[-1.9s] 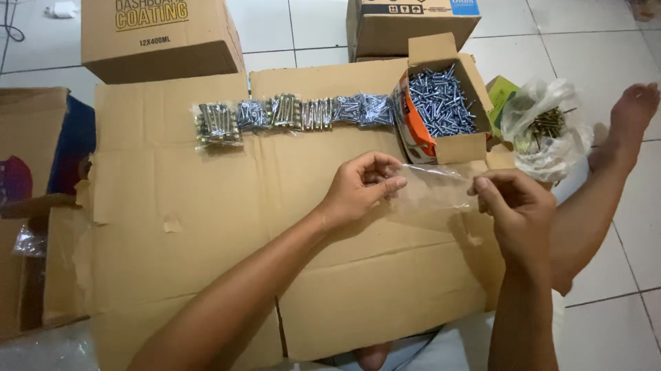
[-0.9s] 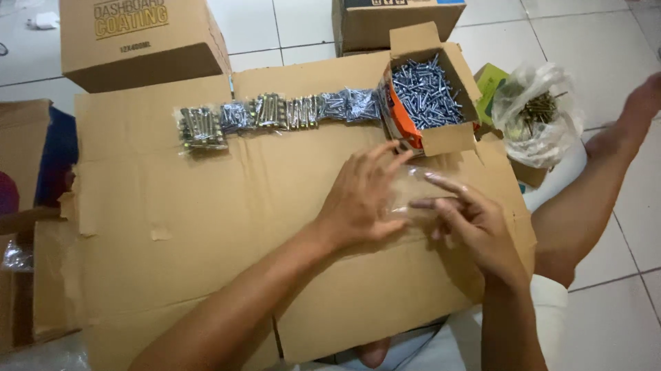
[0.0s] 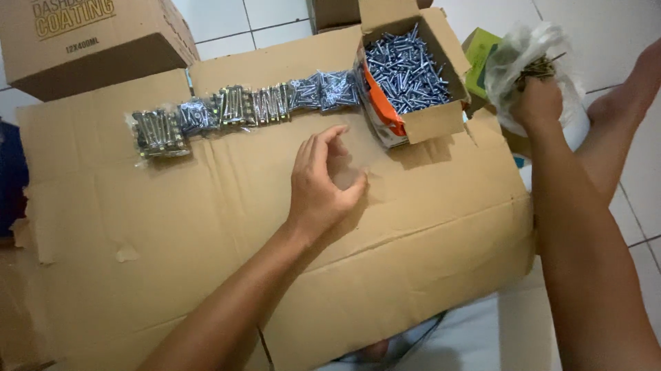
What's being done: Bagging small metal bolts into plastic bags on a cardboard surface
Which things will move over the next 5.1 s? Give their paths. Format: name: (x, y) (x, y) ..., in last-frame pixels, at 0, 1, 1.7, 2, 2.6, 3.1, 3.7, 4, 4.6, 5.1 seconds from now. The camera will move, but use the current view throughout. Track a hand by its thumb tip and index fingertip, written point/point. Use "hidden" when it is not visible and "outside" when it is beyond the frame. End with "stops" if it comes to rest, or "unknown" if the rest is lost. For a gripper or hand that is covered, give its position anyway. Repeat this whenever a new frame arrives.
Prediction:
small clear plastic bag: (353, 170) (392, 178) (382, 188) (376, 176) (373, 194) (376, 186) (372, 172) (374, 176) (387, 183) (381, 176)
brass-coloured bolt: hidden (433, 158) (381, 183) (397, 173) (368, 178) (369, 177) (351, 163) (343, 166) (366, 165) (368, 170)
left hand: (362, 170)/(346, 131) (373, 192)/(371, 152) (381, 200)/(375, 158) (372, 188)/(362, 142) (370, 192)/(371, 169) (366, 181)/(364, 154) (363, 177)/(361, 158) (362, 178)/(360, 154) (358, 167)/(357, 164) (364, 172)/(366, 162)
right hand: (520, 104)/(526, 97) (438, 172)/(446, 166) (400, 198)/(383, 183) (413, 172)/(404, 169) (397, 201)/(372, 174) (392, 194)/(389, 181) (371, 199)/(364, 189) (377, 201)/(369, 195) (387, 200)/(390, 181) (382, 196)/(375, 180)

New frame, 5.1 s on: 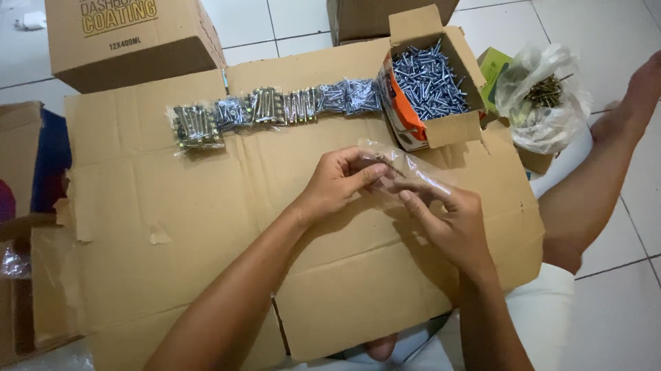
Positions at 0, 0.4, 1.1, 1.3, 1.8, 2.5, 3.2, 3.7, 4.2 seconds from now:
small clear plastic bag: (403, 173) (401, 172) (394, 165) (398, 168) (394, 166) (407, 165) (412, 163) (410, 163) (407, 162)
brass-coloured bolt: (390, 167) (386, 165) (375, 172) (379, 169) (369, 162) (367, 163) (368, 163) (375, 162) (370, 159)
left hand: (386, 169)/(388, 160) (384, 165)/(387, 157) (386, 168)/(383, 151) (384, 166)/(379, 165) (385, 179)/(383, 170) (386, 179)/(380, 169) (385, 178)/(380, 166) (377, 159)/(380, 155) (374, 156)/(379, 149)
right hand: (404, 191)/(398, 176) (402, 189)/(393, 172) (402, 186)/(395, 172) (409, 181)/(400, 172) (413, 178)/(403, 170) (443, 168)/(431, 166) (447, 166)/(437, 168) (444, 167)/(434, 168) (449, 166)/(440, 165)

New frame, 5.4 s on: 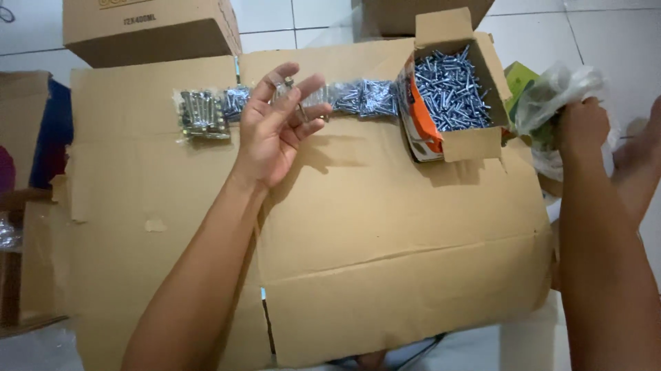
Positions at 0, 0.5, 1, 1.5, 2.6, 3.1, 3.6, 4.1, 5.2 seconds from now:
small clear plastic bag: (308, 98) (357, 102) (383, 129) (391, 133) (381, 144) (380, 149) (385, 153) (385, 146) (381, 135)
brass-coloured bolt: (296, 99) (321, 109) (345, 135) (348, 136) (349, 138) (350, 137) hidden hidden hidden
brass-coloured bolt: hidden hidden (512, 117) (476, 133) (368, 142) (363, 149) hidden hidden hidden
left hand: (296, 92)/(296, 71) (334, 128)/(328, 86) (352, 143)/(357, 113) (355, 145)/(361, 117) (359, 136)/(368, 123) (361, 143)/(369, 124) (372, 170)/(371, 142) (362, 146)/(371, 129) (356, 136)/(359, 123)
right hand: (570, 109)/(575, 111) (581, 106)/(592, 102) (519, 118)/(538, 112) (500, 121)/(503, 119) (397, 164)/(382, 137) (402, 156)/(385, 146) (412, 148)/(405, 145) (429, 140)/(419, 144) (561, 310)/(584, 298)

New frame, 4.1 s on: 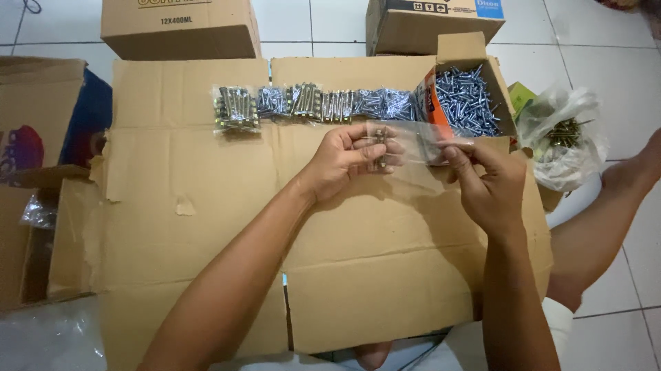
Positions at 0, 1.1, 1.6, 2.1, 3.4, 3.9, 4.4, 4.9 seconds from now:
small clear plastic bag: (408, 149) (403, 140) (415, 148) (412, 144) (378, 185) (381, 182) (384, 182) (398, 192)
brass-coloured bolt: hidden hidden hidden hidden hidden (602, 122) (437, 202) (444, 207)
left hand: (388, 148)/(395, 134) (381, 140)/(383, 128) (388, 143)/(393, 127) (383, 142)/(383, 125) (362, 191)/(350, 163) (364, 192)/(355, 165) (360, 192)/(345, 161) (389, 204)/(372, 168)
right hand: (449, 146)/(440, 149) (559, 312)/(581, 301) unknown

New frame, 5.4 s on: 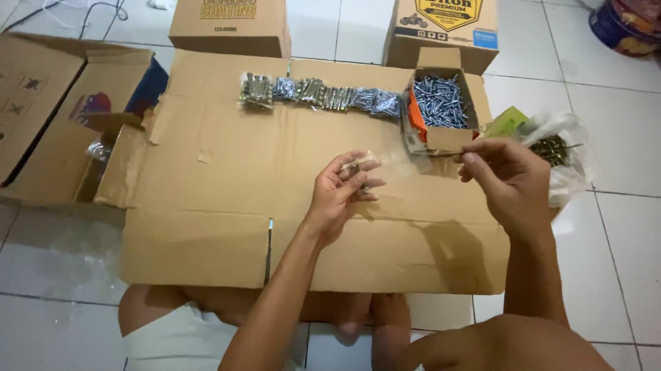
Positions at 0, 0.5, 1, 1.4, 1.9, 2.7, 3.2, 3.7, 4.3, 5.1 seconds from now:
small clear plastic bag: (384, 168) (383, 173) (380, 178) (384, 178) (385, 179) (383, 179) (385, 180) (384, 176) (384, 179) (381, 184)
brass-coloured bolt: (446, 155) (440, 151) (397, 164) (364, 166) (364, 167) (371, 178) (372, 180) (373, 184) (371, 186) hidden
left hand: (365, 172)/(365, 154) (365, 174)/(366, 156) (370, 174)/(373, 160) (366, 172)/(371, 161) (366, 172)/(369, 164) (366, 172)/(369, 164) (369, 175)/(371, 168) (372, 177)/(372, 167) (369, 177)/(374, 172) (373, 179)/(380, 172)
right hand: (468, 156)/(466, 150) (452, 153)/(449, 146) (417, 169)/(408, 160) (390, 191)/(369, 168) (386, 188)/(370, 166) (392, 187)/(380, 182) (382, 191)/(372, 183) (385, 185)/(374, 184) (387, 185)/(380, 187) (383, 198)/(394, 198)

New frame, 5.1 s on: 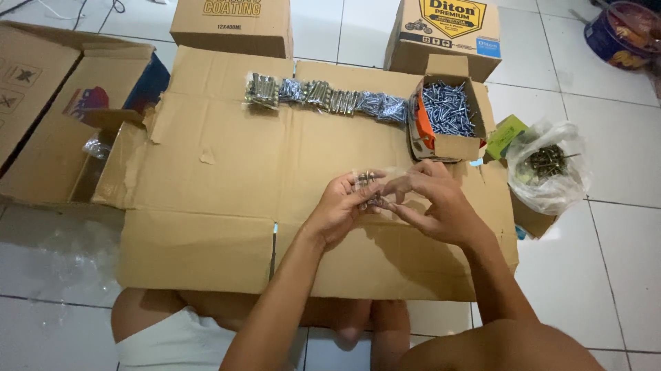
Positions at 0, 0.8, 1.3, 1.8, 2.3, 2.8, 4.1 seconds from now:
small clear plastic bag: (387, 189) (392, 192) (390, 191) (391, 189) (389, 187) (358, 174) (271, 149)
left hand: (379, 183)/(385, 176) (380, 184)/(391, 187) (376, 183)/(388, 185) (377, 187)/(385, 175) (376, 186)/(383, 172) (351, 170)/(354, 151) (265, 151)/(262, 135)
right hand: (389, 203)/(401, 203) (399, 200)/(408, 204) (398, 204)/(406, 207) (397, 203)/(405, 206) (404, 198)/(413, 204) (571, 133)/(572, 124) (524, 177)/(527, 174)

